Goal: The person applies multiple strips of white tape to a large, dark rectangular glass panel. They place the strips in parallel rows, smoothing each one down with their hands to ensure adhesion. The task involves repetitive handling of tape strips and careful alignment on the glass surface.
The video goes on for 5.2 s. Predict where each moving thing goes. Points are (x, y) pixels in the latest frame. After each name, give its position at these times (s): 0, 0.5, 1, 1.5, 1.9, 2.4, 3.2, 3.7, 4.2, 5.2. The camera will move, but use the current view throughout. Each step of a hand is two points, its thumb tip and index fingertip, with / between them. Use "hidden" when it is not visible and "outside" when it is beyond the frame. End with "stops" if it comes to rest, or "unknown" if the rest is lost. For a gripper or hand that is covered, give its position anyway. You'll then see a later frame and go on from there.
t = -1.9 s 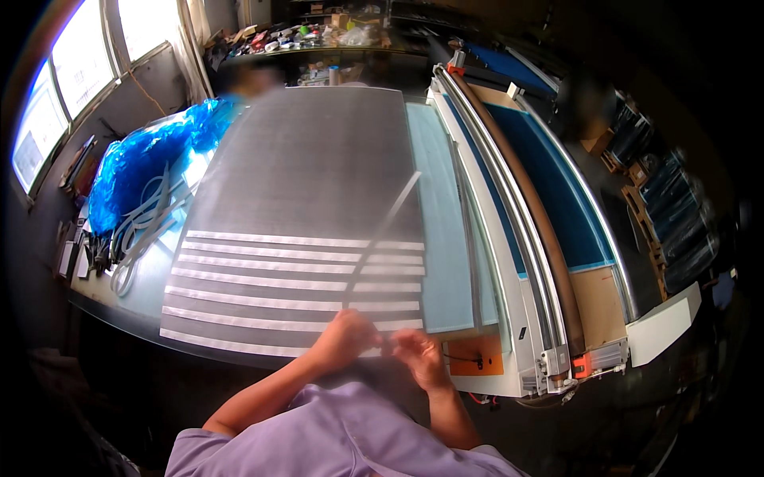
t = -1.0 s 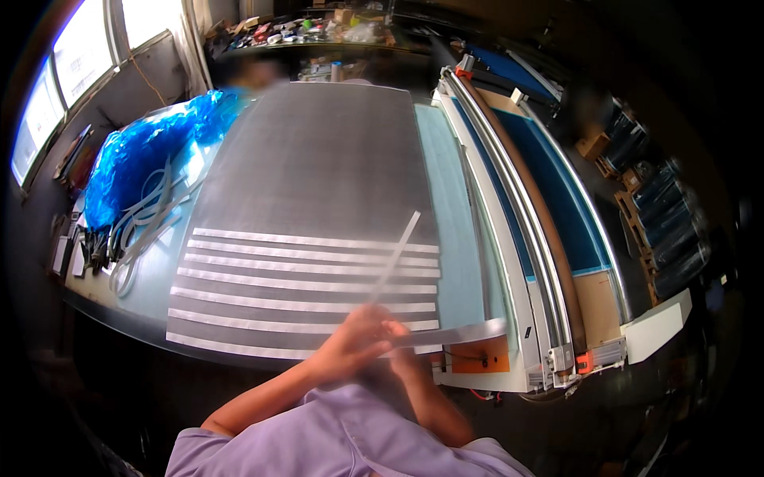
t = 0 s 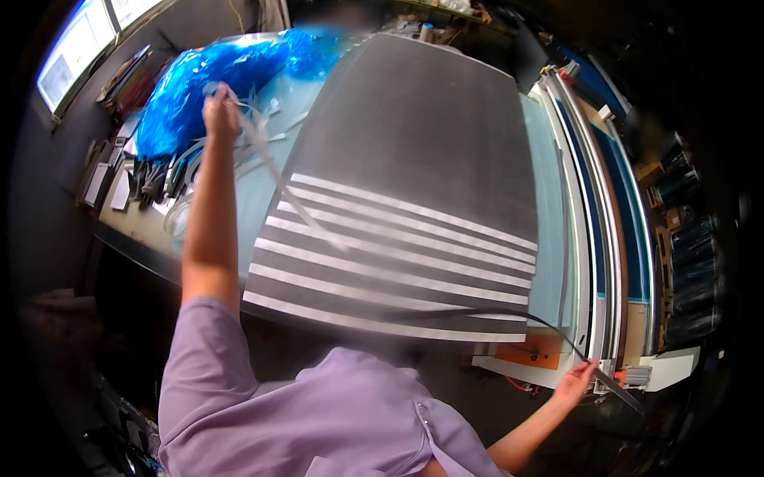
dark gray adhesive strip: (525, 316) (416, 312) (393, 332) (402, 331) (400, 341) (406, 338) (402, 338) (393, 339) (393, 339) (385, 333)
left hand: (220, 89)/(222, 87) (423, 304)/(426, 294) (384, 319)/(380, 321) (493, 345)/(494, 336) (500, 339)/(491, 342) (501, 336)/(493, 340) (484, 338)/(473, 338) (445, 334)/(434, 336) stops
right hand: (592, 366)/(592, 359) (469, 317)/(468, 317) (511, 341)/(511, 344) (512, 345)/(506, 347) (531, 346)/(528, 346) (531, 349)/(529, 349) (526, 342)/(524, 341) (528, 341)/(525, 341) (528, 334)/(528, 335) (478, 305)/(495, 287)

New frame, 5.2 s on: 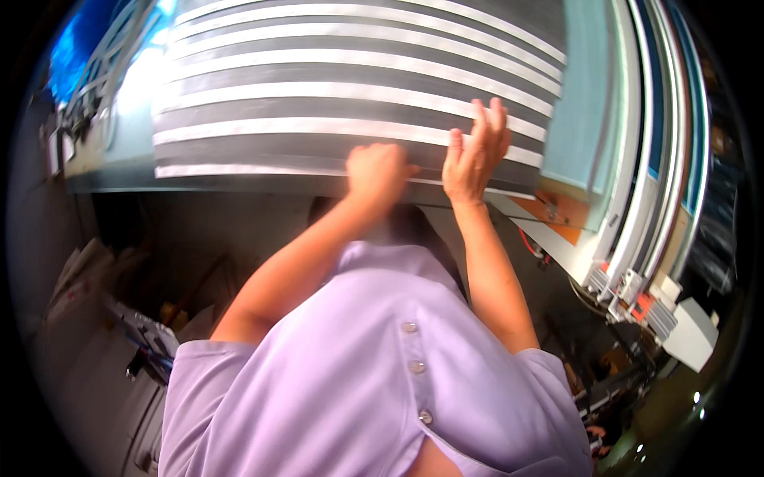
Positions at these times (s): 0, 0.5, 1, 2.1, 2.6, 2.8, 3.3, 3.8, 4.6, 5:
dark gray adhesive strip: (340, 166) (317, 169) (311, 172) (336, 165) stops
dark gray adhesive strip: hidden hidden hidden hidden hidden hidden hidden hidden (601, 78) (608, 92)
left hand: (412, 171)/(393, 176) (214, 172)/(201, 179) (185, 168)/(177, 173) (206, 140)/(199, 123) (201, 121)/(175, 102) (181, 125)/(155, 112) (168, 130)/(146, 122) (156, 132)/(137, 130) (268, 135)/(247, 117) (370, 144)/(370, 108)
right hand: (455, 128)/(484, 104) (436, 127)/(455, 103) (445, 127)/(460, 103) (321, 126)/(334, 94) (461, 134)/(496, 118) (495, 143)/(528, 131) (508, 148)/(545, 141) (505, 144)/(533, 137) (574, 180)/(578, 187) (533, 179)/(531, 182)

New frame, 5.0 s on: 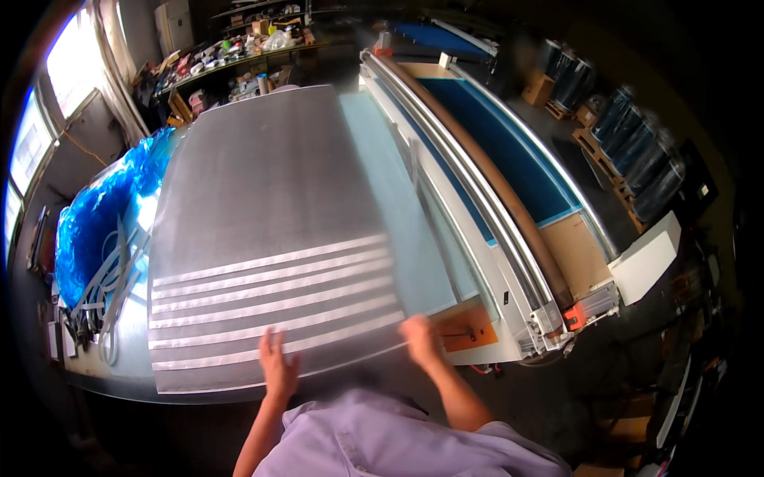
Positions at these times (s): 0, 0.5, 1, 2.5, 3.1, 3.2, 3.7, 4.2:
dark gray adhesive strip: (417, 233) (333, 287) (340, 287) (459, 286) (310, 336) (279, 338) (292, 347) (258, 349)
left hand: (291, 358)/(280, 335) (350, 367)/(346, 369) (354, 377)/(350, 382) (259, 319)/(252, 301) (220, 297)/(209, 276) (287, 335)/(286, 316) (278, 350)/(280, 352) (317, 342)/(316, 330)
right hand: (407, 327)/(409, 330) (371, 365)/(358, 362) (359, 372)/(352, 373) (502, 288)/(493, 280) (377, 329)/(377, 328) (359, 331)/(359, 330) (435, 321)/(434, 319) (391, 341)/(389, 341)

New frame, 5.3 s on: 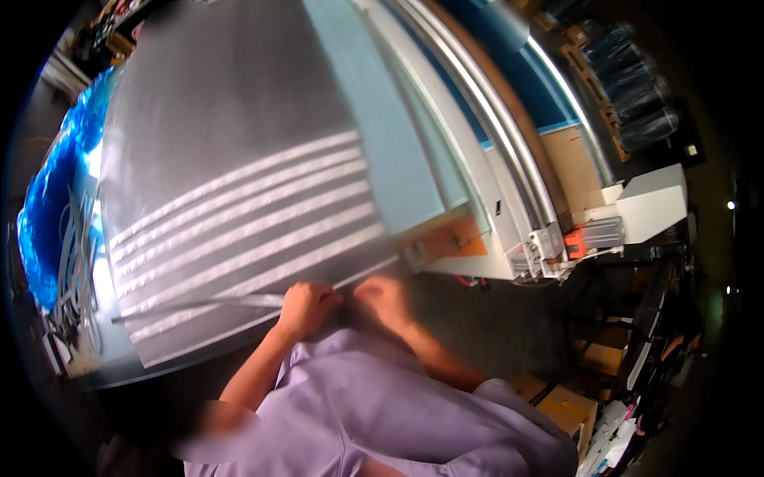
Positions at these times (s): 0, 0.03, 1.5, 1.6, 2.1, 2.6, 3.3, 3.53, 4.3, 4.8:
left hand: (337, 298)/(332, 299) (337, 299)/(332, 300) (359, 236)/(353, 245) (359, 236)/(353, 245) (311, 255)/(298, 265) (271, 275)/(259, 284) (272, 274)/(262, 284) (273, 273)/(262, 283) (276, 273)/(264, 282) (271, 279)/(257, 286)
right hand: (356, 291)/(357, 292) (357, 292)/(358, 292) (387, 240)/(387, 239) (387, 241)/(385, 236) (387, 238)/(385, 233) (390, 236)/(389, 235) (391, 235)/(389, 232) (393, 232)/(392, 230) (360, 192)/(372, 165) (264, 236)/(273, 204)

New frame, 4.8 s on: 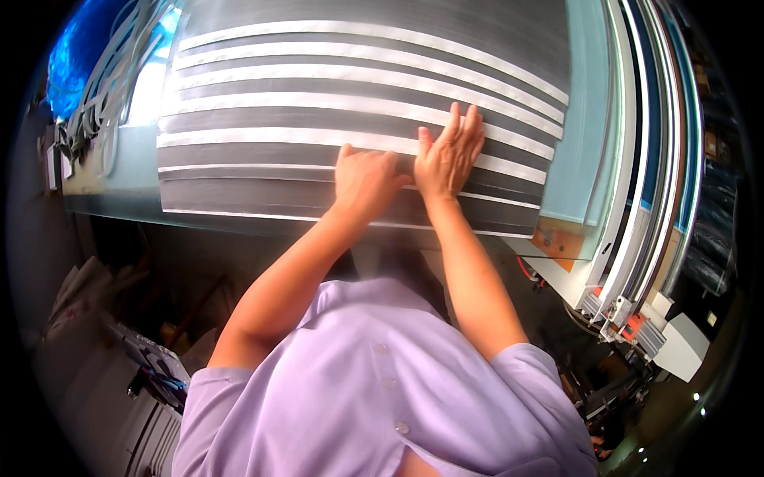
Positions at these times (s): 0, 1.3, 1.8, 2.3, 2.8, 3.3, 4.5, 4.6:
dark gray adhesive strip: (352, 163) (315, 177) (341, 163) stops
dark gray adhesive strip: hidden hidden hidden hidden hidden hidden (504, 135) (464, 134)
left hand: (398, 179)/(377, 178) (192, 165)/(179, 170) (180, 144)/(170, 138) (237, 123)/(207, 96) (179, 129)/(155, 114) (164, 132)/(141, 127) (456, 237)/(479, 213) (474, 255)/(474, 241)
right hand: (421, 128)/(459, 104) (439, 130)/(467, 108) (409, 134)/(423, 113) (421, 135)/(453, 110) (533, 179)/(561, 173) (541, 182)/(554, 178) (473, 236)/(478, 235) (470, 253)/(470, 251)

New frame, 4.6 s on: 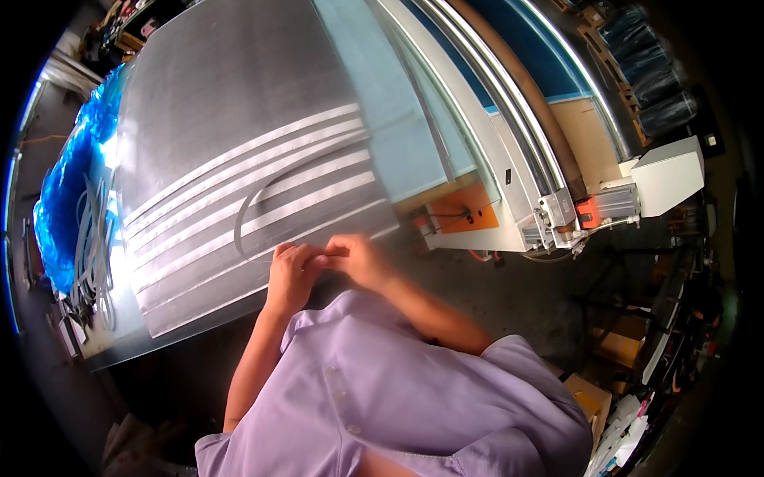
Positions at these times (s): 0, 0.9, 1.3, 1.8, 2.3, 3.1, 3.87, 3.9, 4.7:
dark gray adhesive strip: (253, 193) (276, 202) (266, 210) (267, 234) (200, 195) (227, 238) (262, 234) (259, 235) (279, 214)
white tape backing strip: hidden hidden hidden (236, 180) (185, 275) hidden hidden hidden hidden
left hand: (327, 264)/(323, 254) (330, 277)/(328, 291) (300, 281)/(304, 294) (234, 247)/(249, 238) (187, 209)/(188, 197) (227, 226)/(222, 215) (259, 231)/(260, 208) (274, 226)/(275, 205) (348, 190)/(343, 200)
right hand: (320, 264)/(325, 264) (346, 256)/(333, 274) (308, 265)/(305, 280) (273, 238)/(271, 236) (208, 197)/(216, 170) (292, 211)/(288, 208) (360, 200)/(363, 197) (358, 199)/(360, 197) (379, 190)/(379, 187)

